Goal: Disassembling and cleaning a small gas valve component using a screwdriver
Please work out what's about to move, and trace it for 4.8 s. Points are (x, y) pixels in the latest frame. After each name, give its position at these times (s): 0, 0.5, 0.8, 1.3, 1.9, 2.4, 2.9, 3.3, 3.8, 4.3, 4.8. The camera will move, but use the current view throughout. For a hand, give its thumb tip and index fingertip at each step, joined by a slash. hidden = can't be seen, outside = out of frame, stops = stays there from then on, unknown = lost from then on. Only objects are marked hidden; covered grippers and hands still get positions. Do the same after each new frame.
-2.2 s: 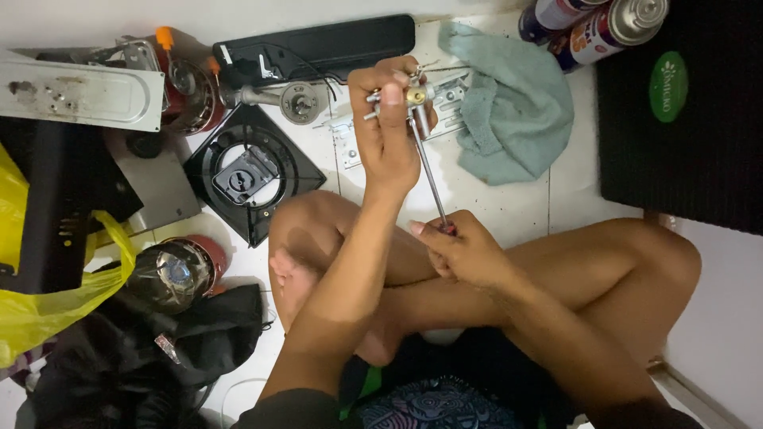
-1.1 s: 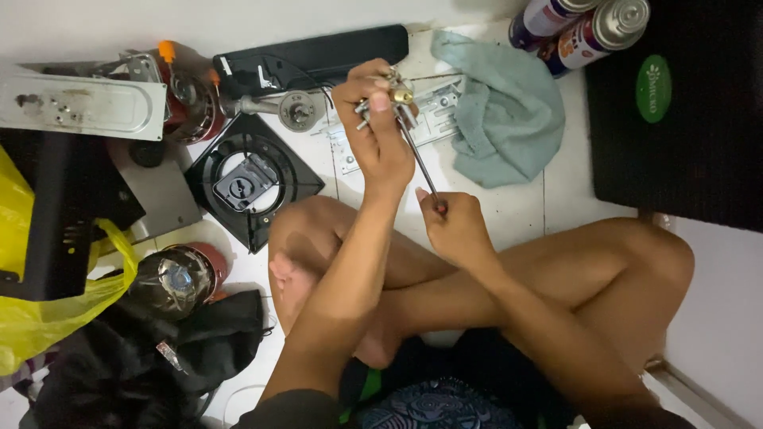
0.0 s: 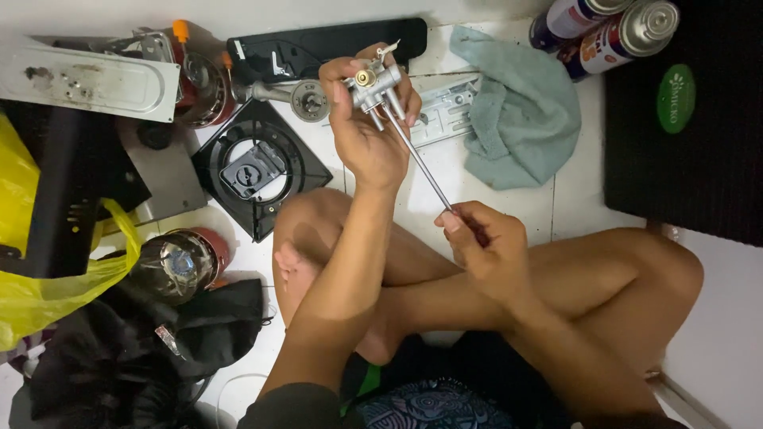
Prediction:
silver gas valve with brass stem: (373, 88) (391, 95) (403, 92) (382, 73) (378, 80) (393, 82) (392, 81) (391, 82) (382, 81) stops
red-handled screwdriver: (439, 194) (433, 202) (437, 197) (441, 180) (450, 182) (450, 173) (453, 175) (449, 173) (442, 179) (445, 174) (442, 179)
left hand: (338, 86)/(355, 72) (361, 88)/(368, 81) (377, 88)/(378, 76) (354, 72)/(360, 63) (345, 85)/(357, 66) (362, 87)/(374, 66) (361, 84)/(374, 65) (361, 86)/(373, 66) (351, 86)/(363, 65) (353, 87)/(364, 65) (355, 86)/(369, 67)
right hand: (448, 223)/(438, 227) (456, 218)/(460, 256) (440, 239)/(440, 252) (475, 189)/(443, 217) (454, 209)/(470, 211) (448, 202)/(467, 186) (463, 207)/(465, 203) (480, 194)/(456, 208) (445, 210)/(456, 208) (439, 208)/(461, 194) (440, 209)/(466, 208)

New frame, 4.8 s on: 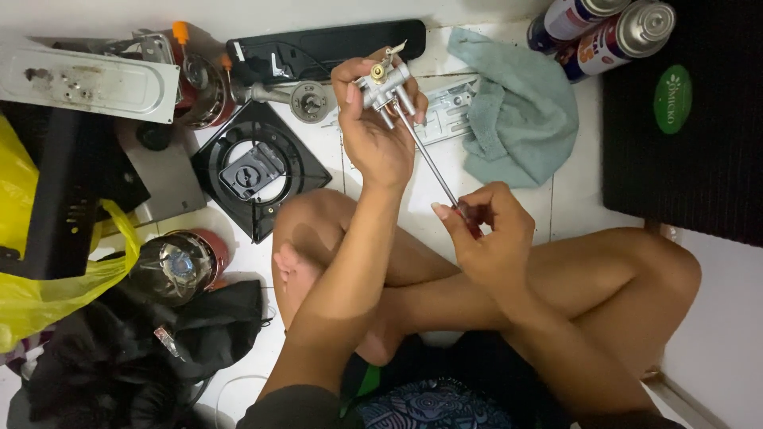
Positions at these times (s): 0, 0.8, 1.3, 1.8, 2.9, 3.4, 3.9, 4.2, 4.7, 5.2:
silver gas valve with brass stem: (384, 85) (383, 86) (379, 84) (376, 84) (374, 82) (296, 63) (250, 72) (250, 70) (284, 56) (374, 71)
red-handled screwdriver: (441, 181) (442, 177) (441, 175) (438, 177) (436, 178) (435, 175) (406, 182) (402, 184) (428, 166) (449, 158)
left hand: (355, 88)/(369, 69) (353, 88)/(366, 69) (348, 88)/(360, 68) (346, 89)/(357, 68) (341, 84)/(354, 64) (267, 78)/(275, 48) (219, 91)/(220, 62) (216, 88)/(220, 60) (325, 69)/(264, 38) (420, 101)/(358, 46)
right hand: (439, 210)/(465, 210) (437, 207)/(465, 201) (444, 207)/(462, 195) (448, 202)/(451, 201) (445, 203)/(448, 202) (448, 202)/(449, 199) (422, 196)/(425, 199) (421, 198)/(424, 199) (432, 187)/(433, 185) (449, 176)/(451, 173)

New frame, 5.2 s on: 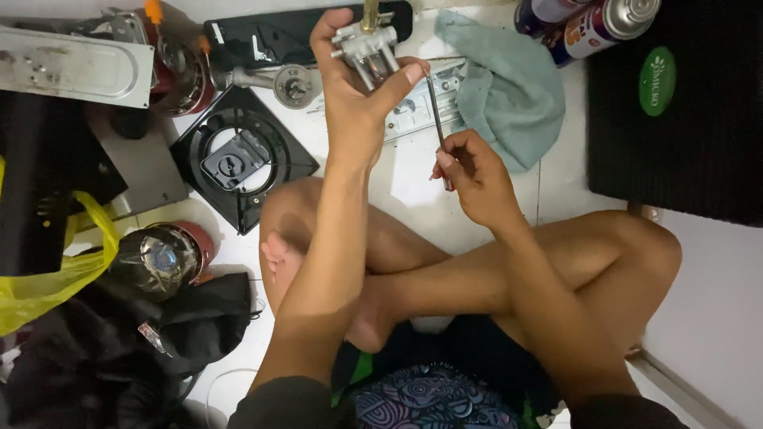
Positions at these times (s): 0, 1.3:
silver gas valve with brass stem: (366, 46) (329, 48)
red-handled screwdriver: (441, 139) (417, 189)
left hand: (413, 78)/(349, 18) (373, 67)/(316, 24)
right hand: (441, 158)/(444, 154) (421, 172)/(429, 165)

